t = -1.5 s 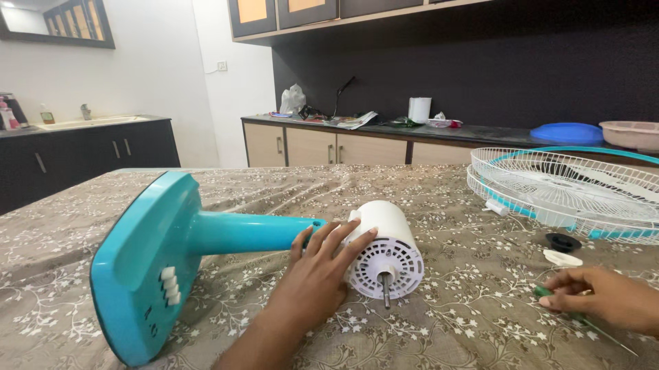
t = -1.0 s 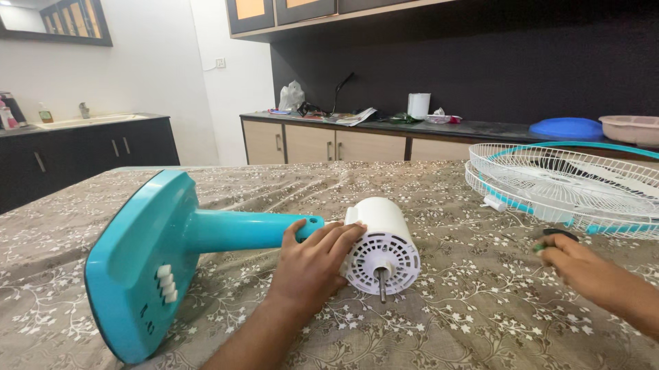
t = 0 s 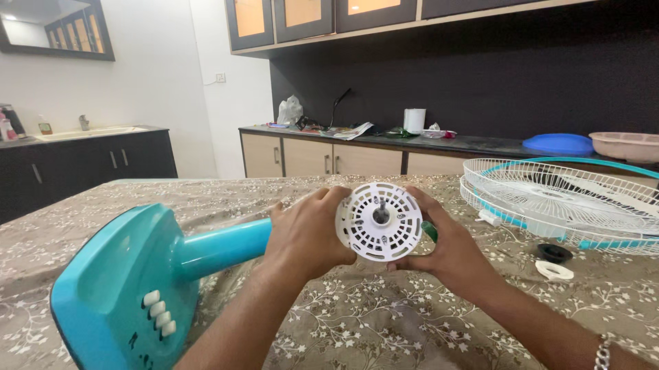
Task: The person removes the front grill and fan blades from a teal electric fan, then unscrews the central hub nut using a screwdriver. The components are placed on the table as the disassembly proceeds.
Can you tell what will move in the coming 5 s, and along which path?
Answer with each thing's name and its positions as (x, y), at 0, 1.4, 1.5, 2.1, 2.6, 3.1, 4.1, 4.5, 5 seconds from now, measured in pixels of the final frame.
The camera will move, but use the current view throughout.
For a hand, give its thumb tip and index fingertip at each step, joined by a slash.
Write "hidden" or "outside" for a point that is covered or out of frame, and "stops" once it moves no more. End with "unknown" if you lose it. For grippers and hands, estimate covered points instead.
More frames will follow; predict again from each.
teal fan body with white motor: (218, 250) (215, 261) stops
green screwdriver: (429, 230) (406, 184) (412, 187) (410, 202) (394, 198) (388, 204) (386, 206) (390, 200) (383, 205)
left hand: (352, 263)/(345, 197) (379, 277)/(347, 206) stops
right hand: (385, 272)/(403, 183) (408, 185)/(400, 178) (415, 185)/(410, 179) (403, 201)/(413, 195) (383, 205)/(396, 176) (387, 201)/(382, 178) (377, 218)/(376, 183) (388, 203)/(382, 174) (383, 214)/(373, 183)

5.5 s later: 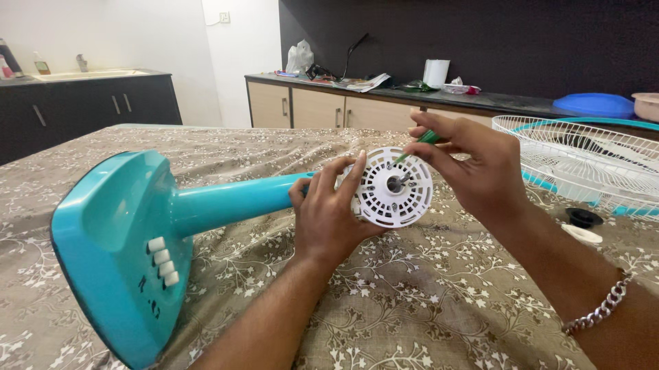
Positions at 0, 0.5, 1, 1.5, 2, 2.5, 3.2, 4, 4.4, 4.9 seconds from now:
green screwdriver: (418, 144) (419, 144) (415, 149) (416, 136) (453, 146) (445, 148) (435, 150) (432, 151) (447, 153) (438, 234)
left hand: (391, 234)/(364, 156) (391, 233)/(362, 155) (390, 234)/(363, 155) (388, 233)/(362, 156) (389, 231)/(348, 152) (388, 232)/(352, 154) (391, 234)/(352, 153) (389, 231)/(358, 142) (382, 237)/(383, 137) (392, 234)/(389, 140)
right hand: (416, 149)/(414, 116) (418, 142)/(425, 120) (405, 164)/(402, 120) (417, 151)/(415, 115) (459, 139)/(458, 124) (449, 144)/(449, 132) (428, 156)/(429, 145) (436, 165)/(431, 129) (437, 160)/(458, 152) (442, 220)/(410, 229)

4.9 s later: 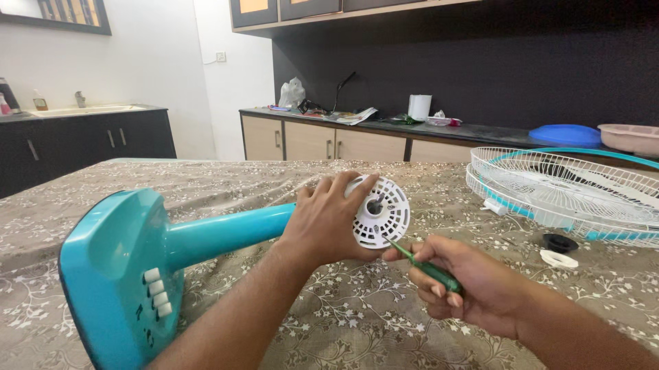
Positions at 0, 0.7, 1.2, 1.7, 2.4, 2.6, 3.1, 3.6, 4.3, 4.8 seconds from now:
green screwdriver: (420, 264) (403, 263) (401, 265) (399, 263) (394, 262) (404, 251) (402, 270) (397, 266) hidden hidden
left hand: (378, 264)/(372, 176) (374, 266)/(377, 184) (373, 266)/(377, 185) (376, 263)/(379, 188) (369, 264)/(380, 189) (368, 263)/(379, 191) (376, 264)/(379, 194) (371, 266)/(380, 190) (371, 256)/(378, 188) (372, 254)/(377, 185)
right hand: (423, 251)/(394, 260) (392, 248)/(396, 264) (392, 252)/(390, 264) (390, 250)/(370, 258) (387, 247)/(373, 268) (398, 238)/(378, 246) (376, 252)/(370, 263) (387, 248)/(385, 268) (377, 241)/(367, 249) (373, 253)/(372, 264)

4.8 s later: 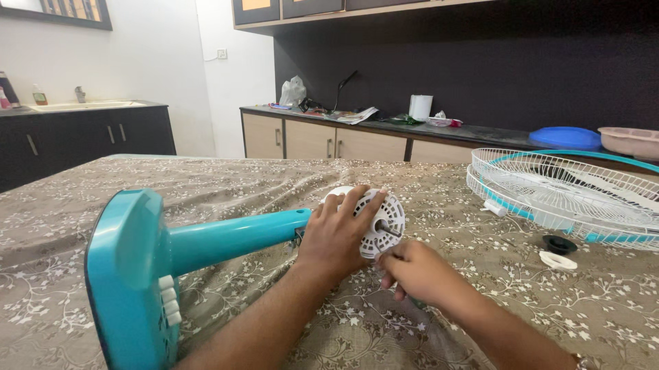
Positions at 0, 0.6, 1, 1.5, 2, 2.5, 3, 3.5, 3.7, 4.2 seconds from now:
right hand: (377, 257)/(376, 268) (396, 247)/(385, 256) (389, 242)/(377, 249) (389, 245)/(376, 253) (389, 246)/(376, 252) (386, 245)/(377, 253) (376, 252)/(377, 264) (387, 254)/(369, 257) (388, 250)/(368, 261) (385, 247)/(362, 253)

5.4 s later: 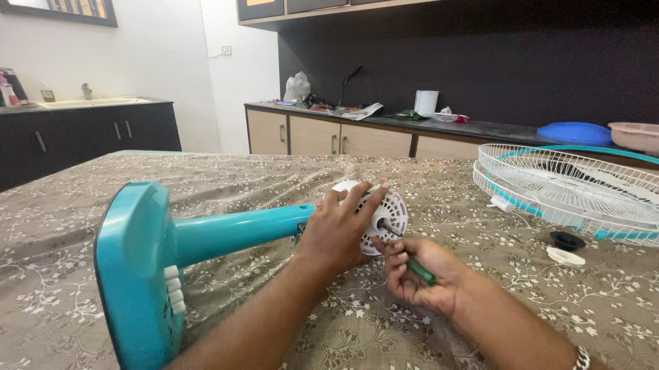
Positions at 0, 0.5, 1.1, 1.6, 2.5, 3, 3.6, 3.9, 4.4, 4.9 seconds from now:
green screwdriver: (412, 264) (415, 265) (418, 266) (434, 216) (411, 172) (411, 178) (394, 180) (386, 179) (391, 167) (391, 166)
left hand: (371, 257)/(382, 189) (373, 254)/(383, 193) (374, 262)/(377, 180) (374, 252)/(344, 170) (373, 256)/(347, 189) stops
right hand: (397, 240)/(379, 245) (381, 251)/(383, 264) (408, 236)/(391, 245) (434, 230)/(436, 218) (412, 166)/(410, 166) (408, 172)/(413, 173) (377, 182)/(377, 163) (378, 183)/(372, 151) (392, 178)/(387, 139) (379, 172)/(386, 139)

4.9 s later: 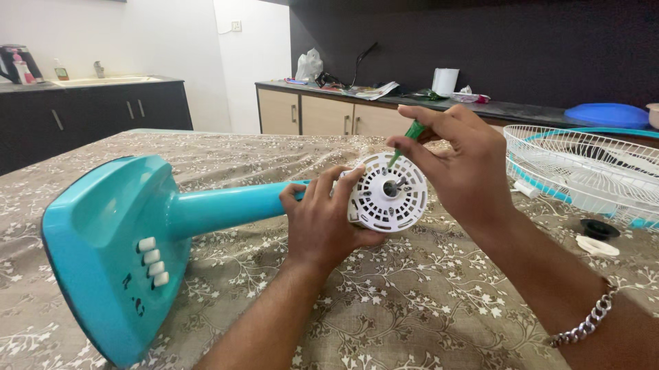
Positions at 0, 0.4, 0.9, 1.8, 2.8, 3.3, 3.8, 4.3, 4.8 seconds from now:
green screwdriver: (408, 139) (410, 137) (410, 141) (402, 149) (404, 148) (405, 148) (403, 149) (402, 149) (392, 164)
right hand: (394, 146)/(403, 107) (402, 144)/(402, 106) (406, 150)/(398, 109) (406, 158)/(392, 120) (399, 160)/(398, 128) (402, 151)/(399, 127) (400, 154)/(399, 134) (404, 153)/(396, 124) (397, 163)/(391, 144)

